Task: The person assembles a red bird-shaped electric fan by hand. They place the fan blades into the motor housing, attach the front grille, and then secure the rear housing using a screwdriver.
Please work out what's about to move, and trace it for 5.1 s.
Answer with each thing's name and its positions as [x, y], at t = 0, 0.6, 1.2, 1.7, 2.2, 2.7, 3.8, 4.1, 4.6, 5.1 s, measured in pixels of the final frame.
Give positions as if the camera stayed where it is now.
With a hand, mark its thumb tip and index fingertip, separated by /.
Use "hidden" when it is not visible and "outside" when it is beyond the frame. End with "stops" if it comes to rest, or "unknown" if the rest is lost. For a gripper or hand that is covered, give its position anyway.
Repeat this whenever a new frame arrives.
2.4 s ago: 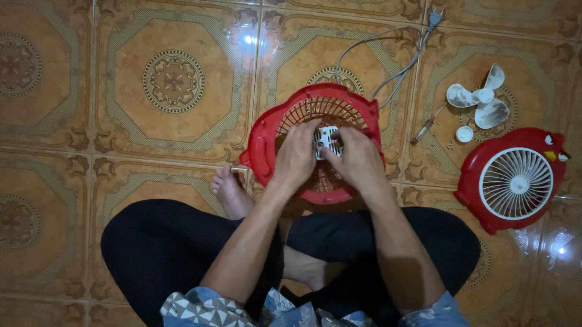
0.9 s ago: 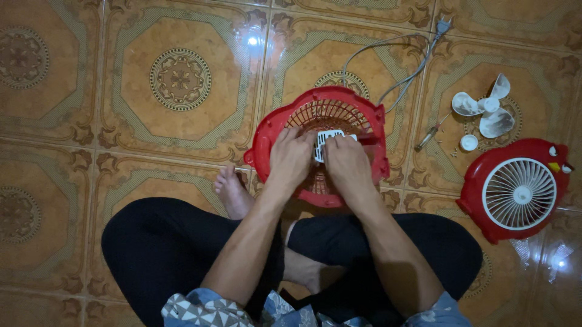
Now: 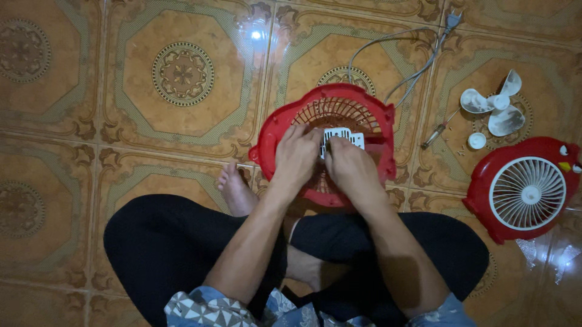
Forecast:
red rear fan housing with motor: [327, 145] [329, 144] [330, 144] [328, 145] [332, 144] [337, 144] [280, 147] stops
white three-blade fan propeller: [499, 103] [499, 103] [499, 103] [499, 103] [499, 103] [499, 103] [499, 103] [488, 116] [472, 121] [486, 116]
left hand: [312, 147]/[318, 129] [313, 146]/[318, 129] [327, 159]/[325, 125] [323, 159]/[323, 125] [324, 156]/[323, 124] [329, 158]/[326, 117] [445, 150]/[457, 120] [446, 140]/[455, 118] [443, 134]/[462, 108] [463, 131]/[488, 97]
right hand: [328, 153]/[332, 146] [325, 142]/[338, 149] [328, 146]/[336, 143] [329, 147]/[335, 145] [333, 144]/[332, 138] [337, 143]/[344, 132] [460, 152]/[496, 136] [462, 146]/[495, 135] [452, 140]/[487, 125] [462, 131]/[499, 117]

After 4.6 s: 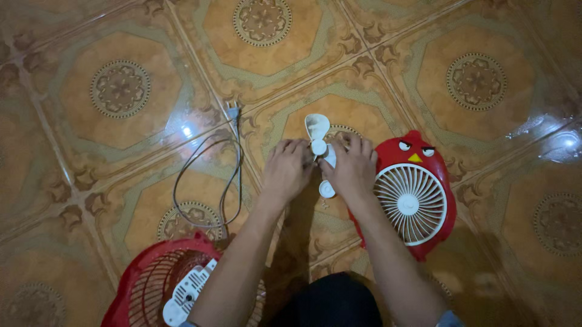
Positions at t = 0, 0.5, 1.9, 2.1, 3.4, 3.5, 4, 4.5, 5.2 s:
red rear fan housing with motor: [173, 291] [173, 291] [173, 291] [173, 291] [173, 291] [173, 291] [173, 291] [173, 291] [174, 267]
white three-blade fan propeller: [319, 147] [321, 140] [207, 251] [207, 246] [213, 238] stops
left hand: [311, 166]/[306, 143] [317, 158]/[311, 129] [191, 263]/[181, 254] [191, 261]/[182, 253] [207, 253]/[198, 246] [207, 251]/[198, 245] [204, 254]/[196, 246] [202, 255]/[194, 248] [170, 264]/[140, 254]
right hand: [322, 164]/[334, 141] [322, 155]/[333, 133] [218, 254]/[212, 236] [219, 247]/[218, 231] [224, 235]/[224, 223] [225, 235]/[225, 223] [224, 238]/[223, 226] [224, 237]/[222, 227] [221, 243]/[219, 227]

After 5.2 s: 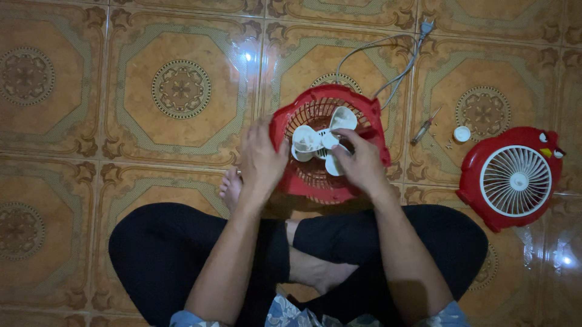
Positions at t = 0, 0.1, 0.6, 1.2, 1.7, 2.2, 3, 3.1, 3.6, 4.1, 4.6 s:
red rear fan housing with motor: [327, 144] [326, 142] [325, 144] [331, 138] [328, 136] [308, 137] [314, 136] stops
white three-blade fan propeller: [330, 141] [330, 140] [335, 137] [348, 129] [352, 132] [336, 128] [324, 130] [325, 131] [327, 130] [326, 133] [320, 138]
left hand: [286, 139]/[268, 113] [280, 142]/[254, 121] [270, 134]/[262, 131] [290, 146]/[275, 111] [296, 134]/[282, 110] [291, 138]/[274, 110] [314, 141]/[295, 107] [314, 141]/[295, 108] [318, 141]/[298, 108] [318, 140]/[300, 107] [309, 139]/[292, 106]
right hand: [334, 149]/[337, 134] [328, 155]/[334, 130] [333, 148]/[345, 129] [352, 135]/[356, 118] [353, 133]/[362, 122] [341, 133]/[340, 126] [330, 138]/[331, 129] [330, 139]/[332, 130] [331, 138]/[332, 126] [327, 140]/[333, 127] [321, 141]/[328, 128]

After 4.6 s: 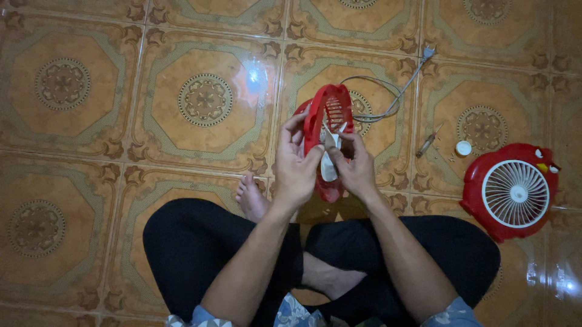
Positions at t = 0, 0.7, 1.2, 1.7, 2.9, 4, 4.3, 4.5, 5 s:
red rear fan housing with motor: [327, 140] [325, 141] [306, 138] [317, 146] [326, 141] [317, 140] [309, 150] stops
white three-blade fan propeller: [331, 145] [327, 144] [316, 138] [324, 143] [330, 139] [324, 140] [318, 155] stops
left hand: [322, 145]/[306, 114] [316, 146]/[302, 114] [268, 133]/[249, 110] [262, 137]/[251, 125] [321, 144]/[283, 116] [355, 154]/[354, 138] [370, 151]/[373, 133] [401, 151]/[403, 133] [473, 185]/[483, 159]
right hand: [332, 148]/[339, 136] [326, 148]/[335, 139] [362, 135]/[372, 129] [359, 137]/[380, 127] [336, 147]/[387, 122] [362, 141]/[366, 140] [380, 143]/[385, 135] [409, 145]/[422, 135] [494, 191]/[528, 188]

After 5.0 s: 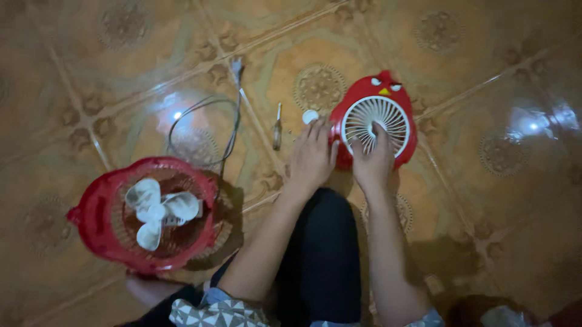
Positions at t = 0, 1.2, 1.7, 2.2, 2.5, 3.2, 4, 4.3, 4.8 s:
red rear fan housing with motor: [150, 213] [150, 213] [150, 213] [150, 213] [150, 213] [150, 213] [205, 237] [201, 221] [196, 219]
red bird-shaped front grille: [376, 125] [369, 134] [371, 130] [361, 130] [324, 142] [234, 205] [224, 201] [218, 191] [215, 189]
left hand: [336, 143]/[328, 120] [335, 139]/[325, 114] [339, 131]/[327, 108] [327, 139]/[301, 115] [292, 166]/[264, 150] [220, 252]/[200, 251] [198, 238]/[185, 236] [179, 220]/[169, 218] [172, 217]/[164, 213]
right hand: [354, 138]/[376, 120] [396, 150]/[414, 148] [400, 153]/[418, 144] [395, 148]/[414, 132] [364, 149]/[379, 127] [260, 179]/[256, 155] [253, 178]/[251, 155] [254, 179]/[258, 157] [252, 176]/[256, 154]

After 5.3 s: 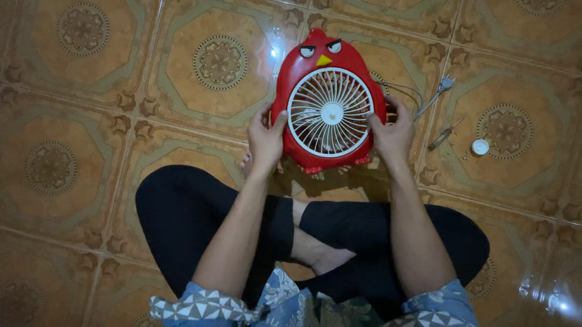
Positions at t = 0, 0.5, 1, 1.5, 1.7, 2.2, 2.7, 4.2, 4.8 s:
left hand: [283, 110]/[274, 100] [284, 114]/[273, 103] [283, 111]/[272, 103] [284, 111]/[268, 100] [285, 109]/[272, 97] [299, 113]/[273, 93] [298, 110]/[274, 88] [286, 115]/[267, 99] [284, 113]/[268, 100]

